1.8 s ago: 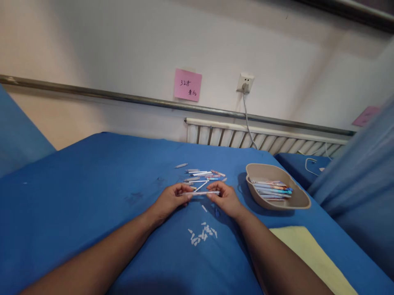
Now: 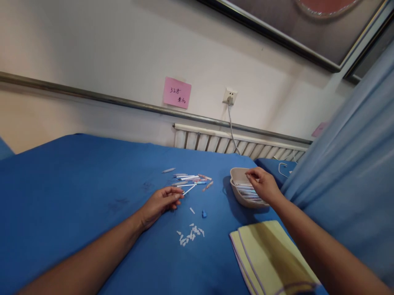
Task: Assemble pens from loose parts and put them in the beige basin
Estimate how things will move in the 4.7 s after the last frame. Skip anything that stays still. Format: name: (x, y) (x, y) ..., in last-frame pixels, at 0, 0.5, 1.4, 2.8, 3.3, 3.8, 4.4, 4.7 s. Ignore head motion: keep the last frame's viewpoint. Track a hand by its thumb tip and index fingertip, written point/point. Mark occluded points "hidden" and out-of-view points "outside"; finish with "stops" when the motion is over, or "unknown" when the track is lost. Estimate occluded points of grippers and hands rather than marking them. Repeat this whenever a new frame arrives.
white pen refill with dark tip: (189, 189) (189, 189) (187, 199) (197, 191) (195, 191) (195, 189) (195, 188) (199, 190)
grey pen barrel: hidden hidden hidden (177, 189) (174, 191) (176, 194) (182, 194) (185, 197)
left hand: (182, 195)/(183, 193) (175, 189)/(174, 190) (179, 200)/(184, 197) (169, 196)/(174, 196) (170, 192)/(171, 191) (172, 194)/(172, 194) (178, 194)/(178, 193) (180, 199)/(180, 195)
right hand: (249, 177)/(246, 177) (196, 192)/(195, 193) (194, 195)/(193, 194) (198, 195)/(197, 196) (197, 196)/(197, 198) (197, 194)/(197, 197) (195, 191)/(195, 195) (193, 193)/(194, 199)

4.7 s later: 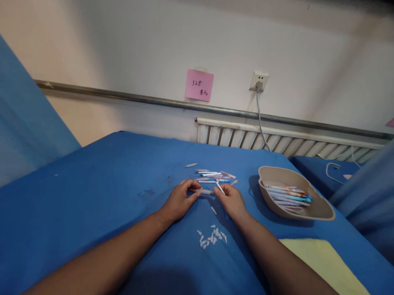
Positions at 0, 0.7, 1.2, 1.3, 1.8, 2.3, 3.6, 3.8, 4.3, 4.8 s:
white pen refill with dark tip: (220, 188) (217, 188) (215, 187) (216, 187) (214, 189) (215, 189) (211, 193) (210, 194) stops
grey pen barrel: (205, 192) (204, 192) (205, 193) (206, 193) (206, 199) (198, 196) (200, 191) stops
left hand: (200, 194)/(201, 190) (202, 195)/(201, 185) (203, 195)/(202, 184) (202, 194)/(203, 184) (208, 200)/(211, 197) (207, 200)/(207, 196) (202, 188)/(199, 192) (203, 189)/(200, 193) (205, 193)/(202, 195) (205, 194)/(202, 197)
right hand: (214, 189)/(216, 195) (214, 190)/(216, 197) (214, 190)/(214, 199) (215, 190)/(215, 199) (213, 191)/(215, 201) (212, 192)/(214, 201) (214, 195)/(212, 198) (213, 196)/(211, 199) (212, 197)/(209, 201) (211, 200)/(203, 193)

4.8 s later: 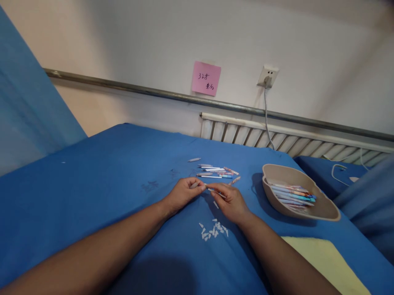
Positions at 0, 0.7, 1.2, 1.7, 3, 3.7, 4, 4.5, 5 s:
white pen refill with dark tip: (211, 188) (213, 185) (213, 187) (212, 193) (208, 181) (202, 174) (203, 173) (211, 181) (211, 183)
grey pen barrel: (200, 185) (204, 184) (204, 185) (205, 193) (202, 196) (195, 186) (197, 185) (202, 187) (199, 187)
pink pen top half: (236, 179) (236, 179) (236, 179) (236, 179) hidden (234, 180) (233, 180) (227, 184) (226, 182)
left hand: (208, 187)/(205, 190) (205, 186)/(207, 183) (203, 187)/(208, 185) (206, 193)/(212, 188) (208, 187)/(213, 186) (203, 181)/(203, 178) (204, 181)/(204, 179) (208, 188)/(208, 186) (204, 189)/(209, 188)
right hand: (214, 193)/(206, 187) (217, 189)/(211, 184) (217, 190)/(210, 185) (216, 193)/(213, 195) (225, 183)/(225, 189) (240, 178)/(238, 177) (238, 181)/(236, 176) (231, 185)/(232, 185) (226, 184)/(224, 183)

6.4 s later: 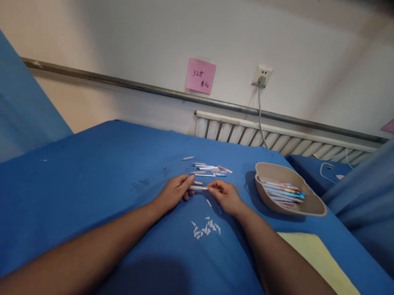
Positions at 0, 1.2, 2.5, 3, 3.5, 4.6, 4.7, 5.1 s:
grey pen barrel: (195, 188) (193, 187) (244, 169) (277, 185) hidden hidden hidden hidden
pink pen top half: (207, 188) (207, 188) (261, 176) (289, 189) hidden hidden hidden hidden
white pen refill with dark tip: (204, 175) (204, 175) (204, 175) (204, 175) (204, 175) (202, 185) (206, 184) (207, 178)
left hand: (197, 181)/(196, 184) (201, 190)/(199, 182) (198, 186)/(200, 181) (199, 185)/(201, 182) (194, 179)/(194, 176) (187, 174)/(186, 170) stops
right hand: (209, 190)/(207, 191) (210, 189)/(208, 189) (245, 178)/(240, 175) (290, 199)/(292, 201) (256, 173)/(252, 175) (211, 188)/(207, 186) (213, 188)/(209, 187) (213, 182)/(211, 184)

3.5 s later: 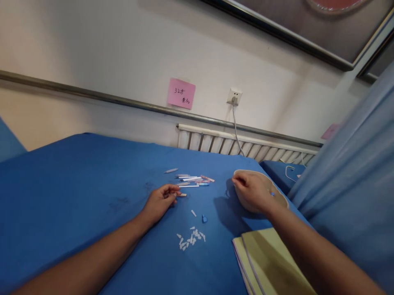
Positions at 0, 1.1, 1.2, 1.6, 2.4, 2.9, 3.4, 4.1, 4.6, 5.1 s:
peach pen barrel: (182, 195) (182, 195) (182, 195) (182, 195) (176, 200) (174, 196) (174, 192) (179, 199) (175, 194) (175, 194)
white pen refill with dark tip: (188, 186) (187, 198) (191, 196) (192, 191) (197, 183) (197, 183) (192, 190) (188, 198) (187, 195) (187, 193)
left hand: (179, 193)/(179, 190) (172, 189)/(171, 185) (172, 189)/(171, 185) (171, 188)/(171, 185) (177, 206)/(179, 202) (176, 199)/(177, 199) (175, 193)/(175, 195) (181, 204)/(184, 202) (179, 199)/(180, 191) (180, 199)/(180, 189)
right hand: (234, 182)/(232, 184) (196, 200)/(193, 199) (199, 200)/(194, 200) (198, 194)/(197, 196) (203, 184)/(205, 190) (203, 185)/(205, 189) (198, 191)/(201, 193) (190, 193)/(190, 198) (194, 189)/(197, 201) (194, 188)/(197, 199)

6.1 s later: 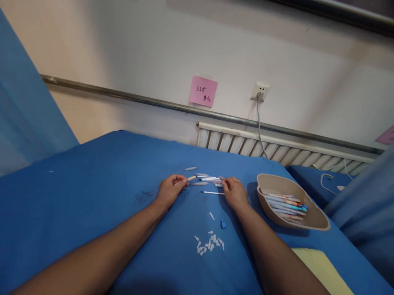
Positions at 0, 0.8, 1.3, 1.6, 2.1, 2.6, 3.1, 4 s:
peach pen barrel: (188, 179) (190, 179) (188, 177) (186, 176) (193, 185) (195, 186) stops
white pen refill with blue tip: (210, 179) (208, 183) (204, 182) (207, 173) (217, 191) (217, 194) stops
left hand: (189, 180)/(187, 181) (190, 180)/(188, 182) (188, 178)/(186, 179) (186, 177)/(184, 177) (192, 185)/(191, 185) (196, 187)/(193, 187) stops
right hand: (223, 182)/(222, 184) (218, 185)/(215, 185) (212, 185)/(209, 185) (212, 182)/(210, 179) (222, 200)/(222, 200) (224, 200)/(222, 200) stops

